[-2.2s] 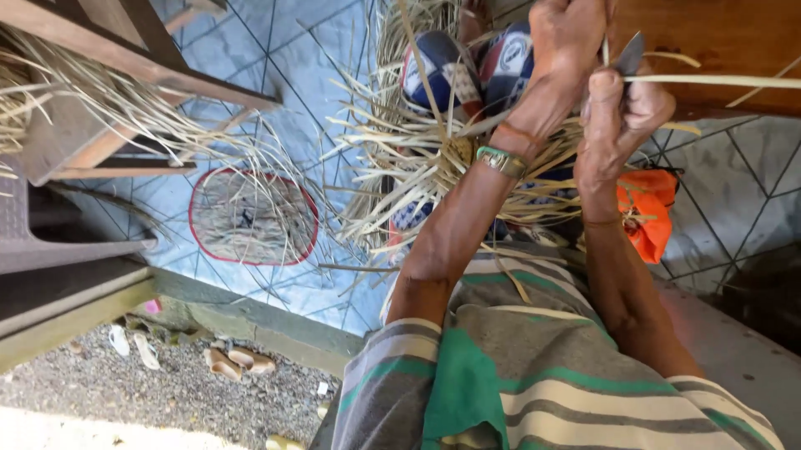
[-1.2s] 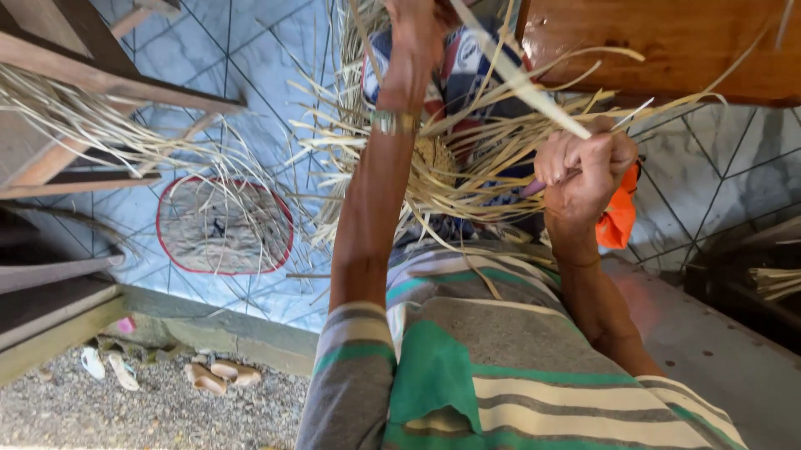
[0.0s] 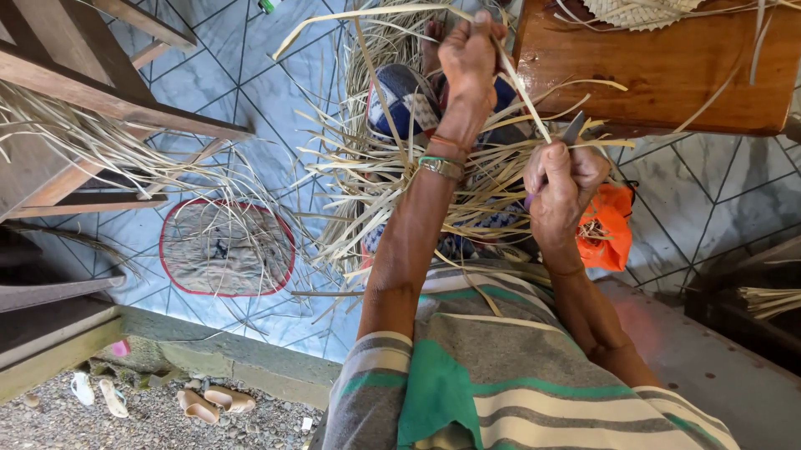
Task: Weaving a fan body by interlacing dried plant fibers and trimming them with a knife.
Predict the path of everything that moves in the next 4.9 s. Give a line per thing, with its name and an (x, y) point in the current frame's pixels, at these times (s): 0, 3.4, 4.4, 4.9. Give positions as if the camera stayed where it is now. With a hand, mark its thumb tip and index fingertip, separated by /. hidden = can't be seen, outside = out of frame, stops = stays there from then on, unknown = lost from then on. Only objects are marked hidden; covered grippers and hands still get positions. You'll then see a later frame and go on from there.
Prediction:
knife with purple handle: (564, 141) (567, 189) (591, 163) (638, 163)
long dried fiber strip: (507, 65) hidden (514, 160) (503, 128)
right hand: (555, 144)/(546, 183) (593, 164)/(566, 194) (603, 151)/(587, 194) (660, 137)/(638, 179)

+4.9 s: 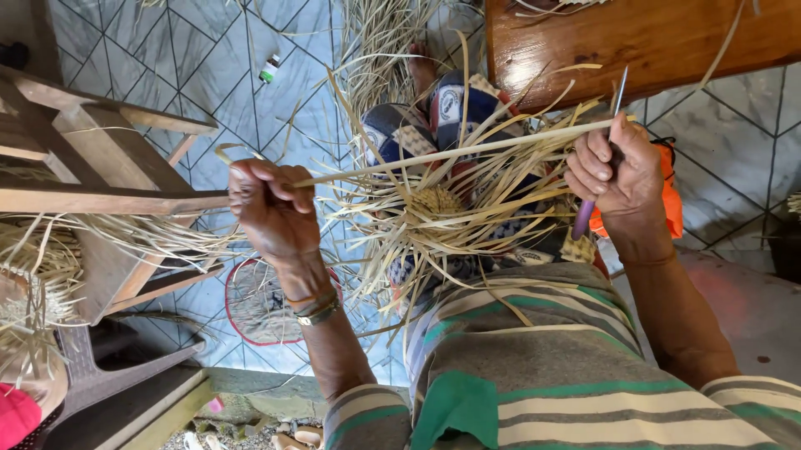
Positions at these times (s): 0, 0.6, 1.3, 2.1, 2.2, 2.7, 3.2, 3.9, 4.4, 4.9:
knife with purple handle: (609, 144) (708, 184) (655, 54) (559, 168) (553, 164) (575, 151) (572, 144) (586, 141) (630, 78) (513, 180)
long dried fiber strip: (457, 151) (398, 118) (511, 117) (495, 146) (499, 146) (511, 153) (518, 169) (530, 167) (511, 188) (487, 176)
left hand: (243, 167)/(263, 178) (140, 126)/(169, 125) (370, 210)/(378, 208) (500, 168)/(499, 155) (505, 174)/(502, 162) (512, 182)/(520, 171) (519, 188)/(522, 184) (524, 181)/(535, 185) (533, 204)/(541, 208) (502, 184)/(506, 196)
right hand: (624, 114)/(614, 159) (751, 130)/(739, 167) (623, 21)/(608, 33) (511, 158)/(508, 138) (500, 163)/(498, 149) (527, 149)/(531, 150) (523, 146)/(522, 139) (535, 145)/(533, 143) (580, 71)/(581, 77) (517, 188)/(515, 197)

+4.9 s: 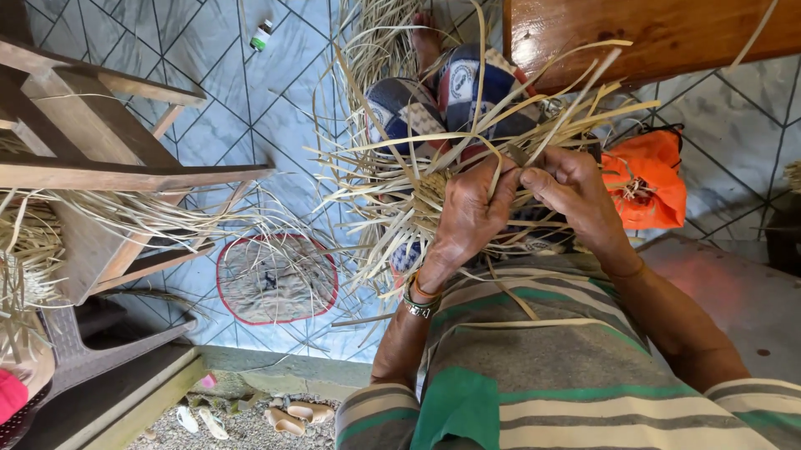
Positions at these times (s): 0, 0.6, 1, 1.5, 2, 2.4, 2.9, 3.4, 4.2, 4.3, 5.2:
knife with purple handle: (526, 162) (594, 153) (783, 115) (598, 212) (534, 222) (494, 232) (471, 169) (439, 208) (468, 204) (470, 202) (458, 228)
long dried fiber strip: (498, 157) (507, 167) (465, 188) (480, 174) (438, 156) (463, 251) (348, 249) (416, 140) (436, 211) (440, 207) (442, 177)
left hand: (516, 166)/(520, 180) (532, 191)/(542, 202) (489, 205)/(493, 199) (586, 259)/(575, 259) (509, 260)/(505, 265) (426, 285)/(417, 309) (172, 384)/(191, 404) (365, 252)/(309, 223) (342, 253)/(346, 270) (324, 256)/(327, 272) (408, 232)/(389, 219)
right hand: (529, 172)/(526, 181) (591, 150)/(600, 177) (800, 99)/(800, 78) (584, 233)/(577, 234) (535, 235)/(546, 250) (499, 220)/(508, 248) (469, 134)/(484, 183) (435, 199)/(456, 223) (458, 192)/(481, 223) (462, 188)/(485, 220) (447, 211)/(470, 237)

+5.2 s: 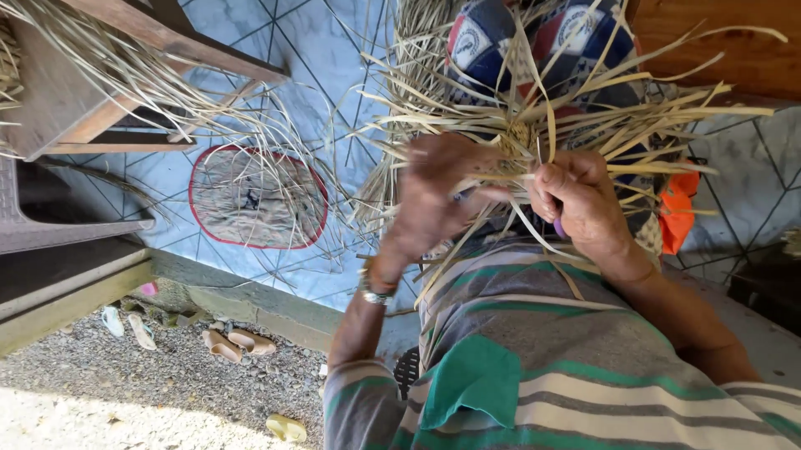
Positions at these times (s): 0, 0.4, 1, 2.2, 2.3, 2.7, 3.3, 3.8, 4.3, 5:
knife with purple handle: (546, 188) (569, 179) (583, 174) (659, 36) (634, 34) (619, 34) (608, 119) (630, 148) (652, 177) (706, 102)
long dried fiber strip: (551, 125) (568, 126) (600, 91) (668, 49) (667, 39) (696, 27) (655, 116) (589, 99) (598, 74) (614, 28)
left hand: (500, 173)/(488, 151) (475, 205)/(483, 221) (363, 176)/(363, 187) (587, 48)/(603, 38) (587, 29)/(598, 16) outside unknown
right hand: (543, 165)/(552, 202) (568, 167)/(574, 202) (585, 160)/(591, 196) (632, 58)/(623, 52) (608, 48)/(609, 50) (585, 34)/(621, 67) (593, 115)/(600, 141) (648, 229)/(647, 247) (656, 152)/(647, 184) (777, 29)/(720, 77)

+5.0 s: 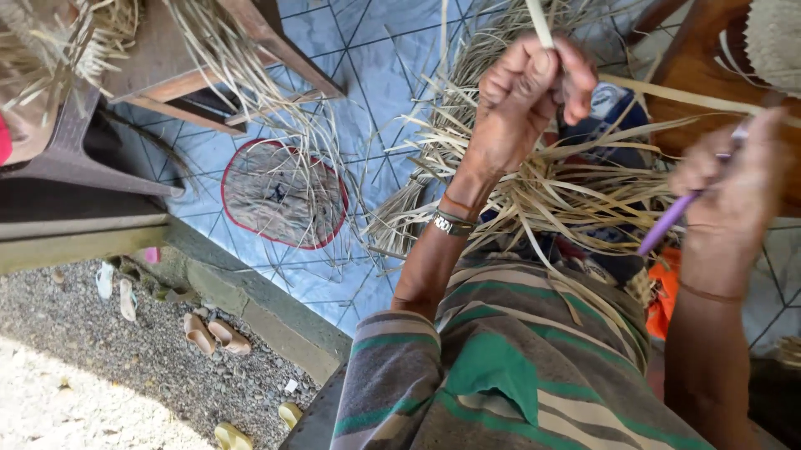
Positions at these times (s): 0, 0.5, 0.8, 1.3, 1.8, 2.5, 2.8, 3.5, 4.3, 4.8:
knife with purple handle: (713, 169) (599, 194) (664, 170) (765, 196) (700, 155) (605, 95) (618, 90) (749, 175) (690, 203) (626, 199)
long dried fiber strip: (651, 89) (635, 92) (592, 131) (570, 126) (562, 13) (674, 113) (649, 91) (561, 120) (648, 185) (623, 182)
left hand: (552, 67)/(579, 66) (601, 120)/(611, 149) (489, 95)/(497, 120) (330, 66)/(324, 76) (360, 51)/(355, 64) (561, 87)/(576, 87) (543, 69)/(559, 76) (349, 72)/(360, 67) (588, 183)/(596, 188) (607, 175)/(614, 171)
right hand: (774, 121)/(727, 152) (623, 131)/(609, 182) (693, 133)/(664, 179) outside/(772, 199) outside (605, 95)/(587, 117) (629, 91)/(604, 125) (757, 152)/(742, 185) (706, 183)/(703, 226) (638, 162)/(613, 198)

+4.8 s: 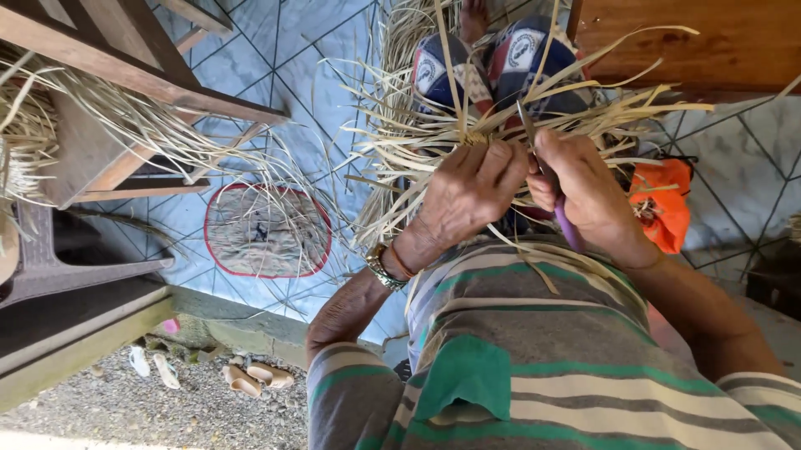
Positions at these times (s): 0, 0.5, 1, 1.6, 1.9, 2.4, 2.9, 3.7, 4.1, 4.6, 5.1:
knife with purple handle: (542, 169) (541, 167) (674, 167) (566, 172) (547, 199) (599, 195) (581, 210) (577, 210) (571, 210) stops
long dried fiber strip: (531, 155) (570, 155) (510, 212) (529, 208) (539, 207) (545, 206) (552, 217) (557, 216) (556, 213) (553, 212) (550, 210)
left hand: (510, 155)/(517, 148) (520, 164)/(526, 170) (463, 220)/(467, 224) (496, 227)/(501, 224) (523, 224)/(527, 207) (527, 227)/(535, 208) (540, 230)/(546, 212) (543, 227)/(551, 210) (544, 222)/(550, 209) stops
right hand: (539, 130)/(531, 171) (532, 157)/(538, 189) (686, 142)/(679, 177) (565, 187)/(558, 205) (544, 211)/(539, 220) (578, 225)/(557, 190) (578, 246)/(555, 199) (575, 244)/(555, 199) (570, 244)/(549, 206) (566, 246)/(549, 200) (556, 248)/(546, 199)

